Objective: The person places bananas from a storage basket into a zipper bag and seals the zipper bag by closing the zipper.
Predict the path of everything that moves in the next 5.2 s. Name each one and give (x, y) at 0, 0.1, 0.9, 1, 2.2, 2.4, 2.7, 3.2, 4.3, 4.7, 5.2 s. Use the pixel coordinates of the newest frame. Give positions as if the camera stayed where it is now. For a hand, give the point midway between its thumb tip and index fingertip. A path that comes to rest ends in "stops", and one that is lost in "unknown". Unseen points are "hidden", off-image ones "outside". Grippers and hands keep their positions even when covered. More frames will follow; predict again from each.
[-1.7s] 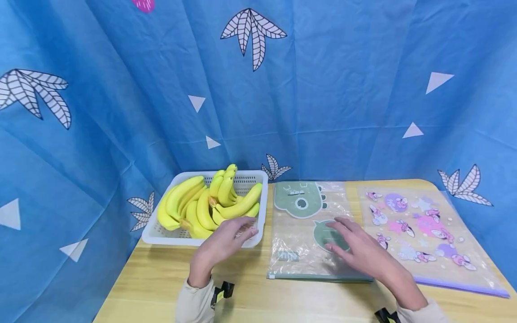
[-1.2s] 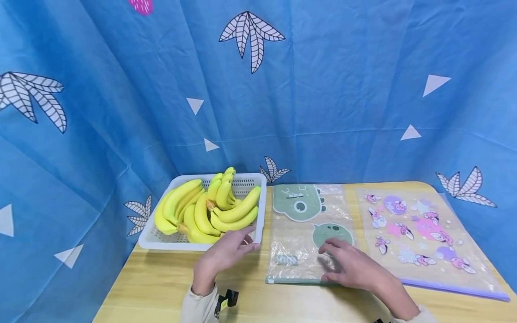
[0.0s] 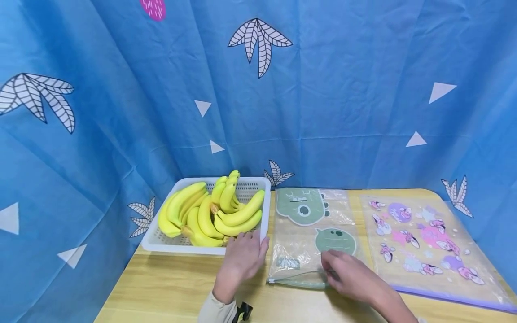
clear zipper bag with green cartoon print: (316, 237) (316, 235) (318, 222) (318, 218) (343, 211) (340, 211) (335, 213) (334, 219) (340, 219) (341, 230) (341, 230)
left hand: (260, 238) (260, 240) (260, 239) (260, 238) (328, 217) (316, 213) (305, 215) (304, 212) (308, 204) (317, 220) (311, 217)
right hand: (323, 275) (323, 269) (340, 235) (345, 229) (389, 215) (388, 217) (371, 219) (367, 229) (374, 238) (357, 228) (357, 209)

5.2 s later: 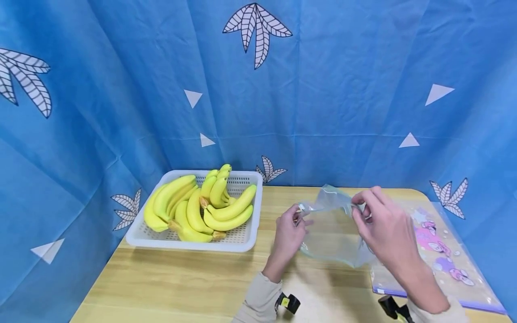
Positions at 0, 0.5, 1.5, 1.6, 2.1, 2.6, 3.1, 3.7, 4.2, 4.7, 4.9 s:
clear zipper bag with green cartoon print: (334, 228) (330, 226) (332, 214) (332, 214) (333, 217) (335, 218) (337, 219) (339, 221) (338, 220) stops
large bunch of yellow bananas: (166, 200) (166, 200) (166, 200) (166, 200) (166, 200) (166, 200) (169, 196) (171, 193) (168, 192) (207, 188) (230, 195)
left hand: (304, 214) (301, 213) (286, 205) (276, 206) (234, 201) (194, 212) (166, 228) (169, 219) (171, 214) (182, 205) (194, 209)
right hand: (352, 207) (330, 199) (335, 186) (334, 186) (333, 190) (335, 192) (337, 193) (341, 195) (338, 195) stops

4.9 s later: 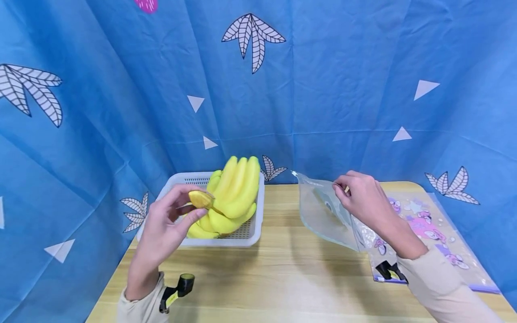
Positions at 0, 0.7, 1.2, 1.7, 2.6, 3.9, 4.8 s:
clear zipper bag with green cartoon print: (334, 211) (338, 215) (332, 217) (329, 212) (311, 189) (351, 186) (348, 181)
large bunch of yellow bananas: (234, 192) (292, 213) (297, 212) (299, 203) (304, 188) (341, 192) (339, 188)
bunch of yellow bananas with orange stem: (244, 216) (244, 216) (244, 216) (244, 216) (244, 216) (244, 216) (236, 208)
left hand: (201, 205) (257, 201) (272, 205) (284, 202) (320, 210) (232, 192) (209, 207)
right hand: (333, 188) (330, 185) (326, 187) (332, 195) (326, 188) (360, 148) (361, 141)

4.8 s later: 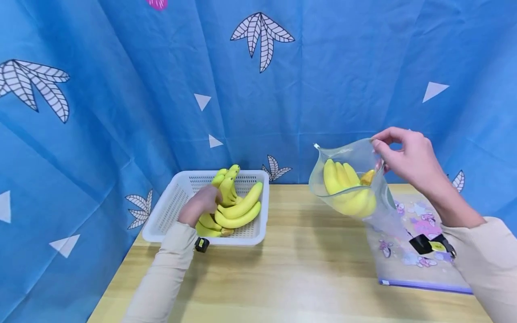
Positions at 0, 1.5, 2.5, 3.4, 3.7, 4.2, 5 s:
clear zipper bag with green cartoon print: (355, 182) (361, 192) (345, 208) (349, 200) (347, 204) stops
large bunch of yellow bananas: (347, 188) (352, 196) (344, 208) (336, 189) (338, 191) (347, 192) (353, 196)
bunch of yellow bananas with orange stem: (241, 207) (252, 197) (309, 222) (325, 220) (328, 221) (335, 218) (340, 215)
left hand: (213, 206) (226, 195) (279, 214) (311, 221) (318, 223) (327, 230) (333, 237)
right hand: (369, 142) (366, 156) (342, 182) (329, 198) (336, 208) (333, 226) (343, 243)

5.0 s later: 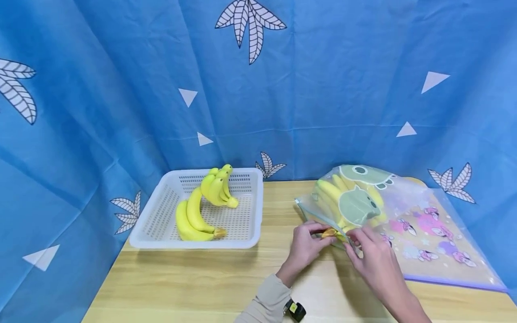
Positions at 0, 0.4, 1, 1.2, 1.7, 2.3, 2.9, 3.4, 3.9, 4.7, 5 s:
clear zipper bag with green cartoon print: (349, 203) (353, 203) (355, 209) (354, 211) (348, 212) (345, 212) (346, 212) (346, 211) (347, 212) (343, 211) (341, 210)
large bunch of yellow bananas: (351, 193) (363, 193) (363, 193) (363, 193) (357, 194) (349, 194) (344, 196) stops
left hand: (332, 235) (337, 235) (320, 232) (298, 213) (295, 220) (295, 234) (296, 236) (300, 241) (301, 242) (292, 236) (290, 236)
right hand: (343, 242) (340, 248) (365, 254) (368, 258) (371, 255) (373, 249) (315, 265) (313, 250) (309, 246) (333, 248) (355, 250)

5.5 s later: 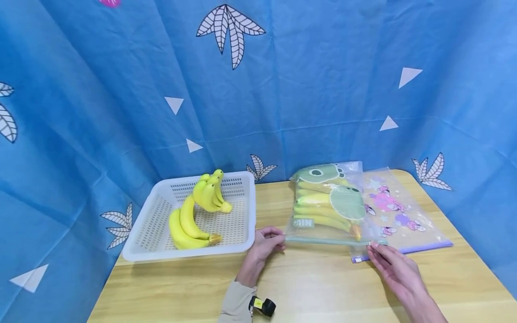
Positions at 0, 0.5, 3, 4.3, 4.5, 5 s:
clear zipper bag with green cartoon print: (329, 205) (324, 206) (325, 220) stops
clear zipper bag with pink cartoon print and purple zip: (389, 212) (389, 212) (438, 170) (359, 206) (360, 210) (351, 207)
left hand: (283, 238) (279, 244) (281, 234) (313, 205) (316, 205) (311, 202)
right hand: (374, 246) (378, 243) (478, 159) (392, 198) (383, 197) (369, 185)

